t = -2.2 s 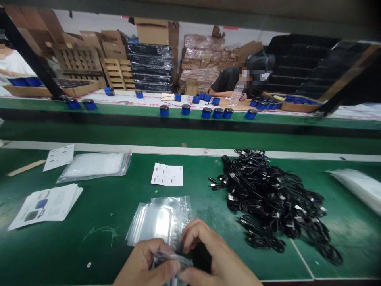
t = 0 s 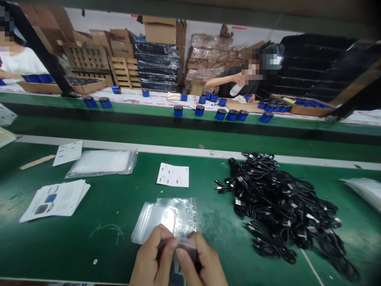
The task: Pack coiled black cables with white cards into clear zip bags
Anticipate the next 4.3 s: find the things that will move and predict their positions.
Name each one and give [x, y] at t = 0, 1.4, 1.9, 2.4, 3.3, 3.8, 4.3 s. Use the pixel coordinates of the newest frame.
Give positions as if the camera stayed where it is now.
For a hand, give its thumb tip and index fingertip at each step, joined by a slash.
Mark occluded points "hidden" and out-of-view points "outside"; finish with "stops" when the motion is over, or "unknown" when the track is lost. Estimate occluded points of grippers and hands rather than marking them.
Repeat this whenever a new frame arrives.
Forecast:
clear zip bag with cable and card: [179, 261] [172, 269] hidden hidden hidden hidden hidden
clear zip bag: hidden hidden hidden [158, 238] [156, 240] [161, 247] [163, 245]
left hand: [173, 235]/[174, 249] [170, 243]/[167, 264] unknown
right hand: [178, 249]/[182, 260] [179, 251]/[180, 267] [169, 236]/[169, 218] [175, 231]/[168, 213] [182, 229]/[174, 239] [171, 253]/[167, 257] [173, 256]/[165, 250]

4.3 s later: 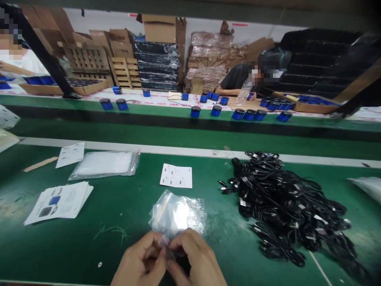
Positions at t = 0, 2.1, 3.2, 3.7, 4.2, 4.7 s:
clear zip bag: [168, 248] hidden [147, 205] [137, 208] [147, 208] [165, 214]
white printed card: [176, 176] [188, 182] [158, 244] [154, 247] [167, 246] [176, 258]
right hand: [178, 258]/[170, 253] [184, 168]/[182, 177] [164, 273]/[173, 226] [152, 258]/[149, 265] [164, 252]/[162, 265] [181, 255]/[173, 264]

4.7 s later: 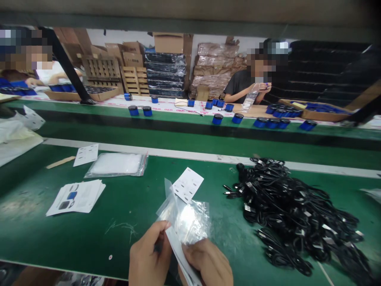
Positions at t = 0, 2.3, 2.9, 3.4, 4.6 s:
clear zip bag: [171, 213] hidden [173, 223] [177, 236] [183, 247]
white printed card: [182, 256] hidden [174, 215] [175, 225] [185, 250]
coiled black cable: hidden [200, 235] [191, 230] [187, 237] [177, 246]
right hand: [187, 251]/[180, 258] [213, 239]/[205, 240] [201, 235]/[195, 229] [199, 247]/[188, 244] [190, 223]/[188, 237]

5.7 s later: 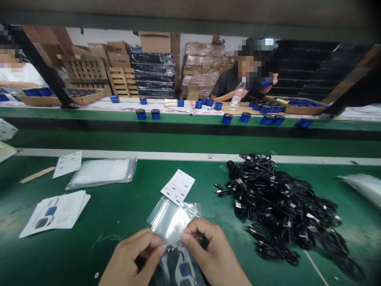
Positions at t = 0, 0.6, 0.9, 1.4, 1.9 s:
white printed card: [180, 269] [183, 276] [187, 273] [175, 273] [175, 276]
coiled black cable: [171, 265] [172, 271] [178, 271] [175, 256] [175, 254]
left hand: [166, 241]/[162, 259] [173, 244]/[171, 260] [178, 251]/[180, 246] [165, 240]/[164, 233] [169, 242]/[176, 242]
right hand: [183, 234]/[184, 245] [177, 243]/[175, 252] [181, 232]/[183, 242] [177, 237]/[175, 230] [180, 239]/[178, 264]

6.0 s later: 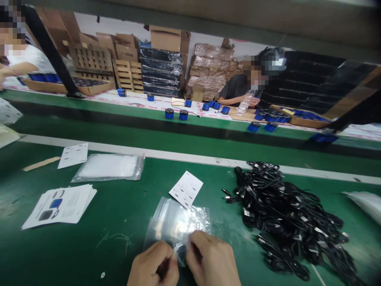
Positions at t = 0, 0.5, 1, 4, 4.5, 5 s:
clear zip bag: [170, 242] [163, 235] [156, 227] [173, 246] hidden hidden
white printed card: [186, 190] [189, 188] [177, 262] [171, 245] hidden hidden
coiled black cable: hidden hidden hidden hidden [272, 221] [223, 215]
right hand: [193, 244]/[189, 253] [196, 199]/[188, 199] [184, 270]/[181, 272] [190, 248]/[184, 248] [271, 219]/[263, 211] [227, 215]/[220, 207]

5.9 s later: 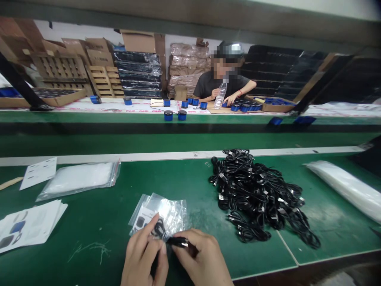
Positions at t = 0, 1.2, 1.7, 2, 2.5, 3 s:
clear zip bag: [150, 226] [161, 262] [157, 264] [161, 270] [162, 267] [164, 267]
white printed card: [146, 222] [159, 267] [157, 274] [165, 275] [166, 272] [165, 278]
coiled black cable: [173, 239] [156, 261] [156, 268] [159, 273] [158, 271] [162, 271]
right hand: [176, 243]/[169, 248] [175, 260]/[173, 251] [169, 256]/[166, 262] [174, 243]/[175, 253] [177, 235]/[179, 250] [170, 238]/[171, 249]

